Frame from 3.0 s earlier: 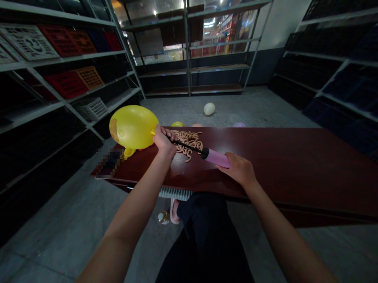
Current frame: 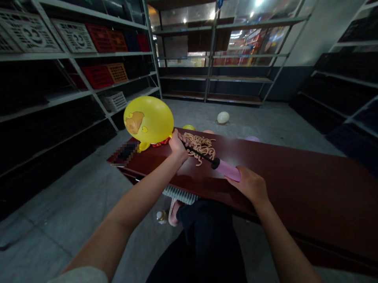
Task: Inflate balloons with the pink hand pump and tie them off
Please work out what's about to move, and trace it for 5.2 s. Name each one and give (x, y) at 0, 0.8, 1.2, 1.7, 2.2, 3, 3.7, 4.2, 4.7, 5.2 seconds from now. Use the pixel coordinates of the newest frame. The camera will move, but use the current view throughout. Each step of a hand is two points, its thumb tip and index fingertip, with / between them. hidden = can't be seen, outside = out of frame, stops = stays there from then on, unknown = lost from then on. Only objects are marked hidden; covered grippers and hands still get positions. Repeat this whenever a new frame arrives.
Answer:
yellow balloon with cartoon print: (149, 120) (200, 122) (171, 118) (159, 112) (192, 127) (134, 117) (178, 110) (143, 110) (159, 108) (174, 113)
pink hand pump: (224, 168) (239, 164) (229, 166) (235, 164) (235, 163) (212, 159) (221, 156) (213, 159) (218, 156) (215, 157)
left hand: (177, 129)/(179, 138) (217, 127)/(221, 142) (199, 127)/(202, 141) (188, 113)/(192, 127) (214, 128)/(217, 143) (158, 110)/(166, 126) (202, 119)/(205, 135) (168, 110)/(170, 123) (189, 108)/(192, 125) (198, 123)/(198, 135)
right hand: (228, 175)/(236, 172) (235, 170)/(243, 168) (229, 174)/(237, 168) (232, 171)/(240, 168) (232, 170)/(240, 168) (216, 167)/(221, 161) (218, 163)/(226, 160) (213, 166)/(220, 161) (216, 164)/(222, 162) (213, 165)/(220, 161)

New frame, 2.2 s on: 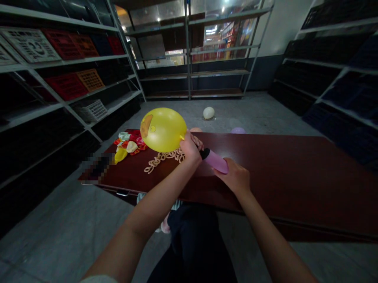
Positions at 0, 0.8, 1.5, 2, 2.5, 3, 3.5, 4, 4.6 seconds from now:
yellow balloon with cartoon print: (164, 130) (93, 129) (144, 114) (102, 119) (118, 115) (140, 118) (94, 117) (99, 101) (113, 115)
pink hand pump: (214, 160) (190, 160) (199, 155) (191, 160) (197, 156) (195, 157) (189, 162) (195, 156) (193, 161)
left hand: (188, 127)/(192, 142) (122, 117)/(134, 133) (172, 120)/(178, 136) (133, 115)/(137, 129) (155, 110)/(162, 128) (170, 124)/(171, 137) (134, 117)/(135, 128) (145, 106)/(154, 125) (151, 119)/(158, 137)
right hand: (214, 167)/(222, 164) (198, 167)/(203, 159) (199, 162)/(207, 158) (195, 167)/(202, 160) (198, 164)/(204, 160) (195, 165)/(202, 160) (193, 169)/(199, 161) (197, 164)/(204, 159) (195, 167)/(202, 161)

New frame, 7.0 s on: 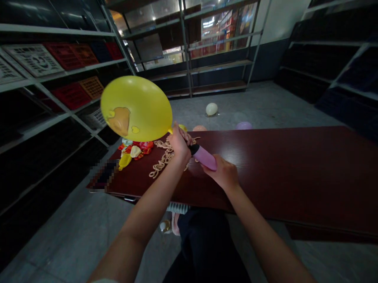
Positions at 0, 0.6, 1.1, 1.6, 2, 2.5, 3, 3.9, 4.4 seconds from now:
yellow balloon with cartoon print: (136, 108) (108, 124) (82, 126) (154, 121) (115, 134) (63, 106) (156, 106) (64, 133) (154, 99)
pink hand pump: (204, 156) (195, 164) (199, 161) (204, 156) (195, 163) (200, 160) (204, 156) (194, 165) (207, 155)
left hand: (172, 118)/(179, 134) (150, 129)/(152, 141) (133, 113)/(140, 127) (176, 122)/(181, 137) (150, 126)/(157, 143) (134, 105)/(139, 123) (180, 121)/(182, 136) (128, 118)/(132, 135) (181, 118)/(184, 133)
right hand: (204, 164)/(211, 160) (199, 170)/(206, 163) (202, 168)/(208, 163) (203, 164)/(210, 159) (199, 171)/(204, 163) (203, 168)/(208, 162) (204, 163)/(211, 159) (199, 171)/(205, 164) (205, 163)/(213, 160)

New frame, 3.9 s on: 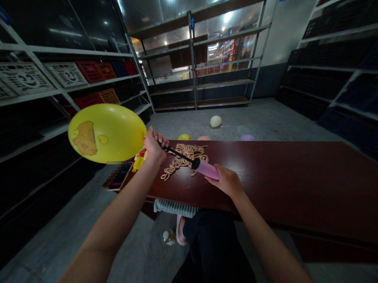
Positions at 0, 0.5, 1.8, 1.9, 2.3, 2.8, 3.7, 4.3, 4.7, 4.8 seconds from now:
yellow balloon with cartoon print: (108, 134) (174, 111) (153, 119) (170, 119) (145, 137) (106, 130) (140, 142) (101, 131) (158, 100) (170, 107)
pink hand pump: (204, 168) (215, 161) (212, 163) (213, 163) (206, 167) (205, 169) (206, 166) (207, 167) (213, 161) (214, 161)
left hand: (153, 125)/(155, 139) (194, 127)/(196, 140) (183, 125)/(188, 140) (190, 129)/(194, 144) (176, 137)/(179, 148) (148, 125)/(152, 138) (176, 136)/(178, 146) (153, 121)/(157, 134) (185, 117)/(189, 133) (192, 124)/(196, 139)
right hand: (208, 175)/(213, 169) (212, 168)/(220, 166) (212, 169)/(218, 167) (213, 169)/(218, 166) (210, 173)/(214, 169) (209, 174)/(212, 169) (209, 173)/(214, 169) (210, 174)/(214, 168) (213, 169)/(218, 167) (213, 168)/(219, 167)

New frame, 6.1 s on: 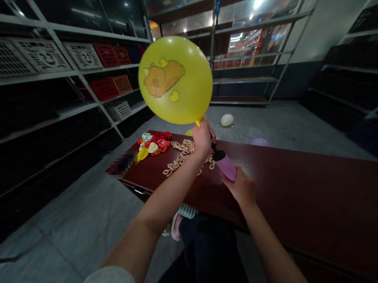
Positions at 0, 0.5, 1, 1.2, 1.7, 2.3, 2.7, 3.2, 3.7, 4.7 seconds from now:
yellow balloon with cartoon print: (175, 80) (150, 135) (98, 124) (106, 87) (180, 92) (126, 130) (98, 70) (213, 84) (132, 129) (207, 91)
pink hand pump: (224, 164) (210, 170) (209, 173) (220, 167) (221, 164) (207, 173) (220, 168) (227, 164) (209, 171) (225, 164)
left hand: (204, 113)/(206, 130) (183, 141)/(183, 149) (150, 116)/(155, 134) (173, 100)/(177, 122) (205, 130)/(205, 142) (160, 135)/(158, 141) (177, 99)/(180, 115) (217, 125)/(219, 137) (172, 135)/(171, 144) (212, 128)/(214, 138)
right hand: (222, 172)/(230, 170) (213, 177)/(222, 173) (213, 179)/(219, 172) (218, 176)/(226, 172) (219, 172)/(228, 171) (211, 181)/(217, 175) (218, 175)/(225, 173) (222, 171)/(230, 171) (214, 179)/(220, 175) (222, 171)/(229, 172)

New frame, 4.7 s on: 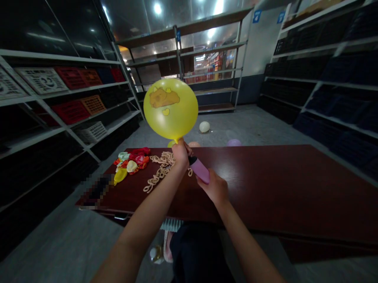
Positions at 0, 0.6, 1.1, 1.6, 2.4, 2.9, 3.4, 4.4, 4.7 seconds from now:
yellow balloon with cartoon print: (171, 108) (100, 159) (126, 110) (146, 127) (85, 133) (171, 111) (103, 157) (162, 109) (116, 132)
pink hand pump: (199, 169) (186, 180) (194, 171) (193, 172) (191, 175) (201, 169) (186, 178) (199, 168) (190, 174)
left hand: (182, 139)/(184, 148) (140, 150)/(139, 157) (160, 127)/(162, 135) (173, 147)/(172, 153) (139, 133)/(141, 144) (186, 135)/(188, 147) (148, 149)/(146, 155) (182, 138)/(183, 147) (158, 144)/(160, 152)
right hand: (199, 176)/(205, 175) (193, 185)/(197, 180) (197, 178)/(203, 176) (195, 179)/(203, 178) (195, 182)/(199, 177) (201, 176)/(203, 175) (193, 184)/(197, 180) (199, 174)/(207, 173) (194, 181)/(201, 176)

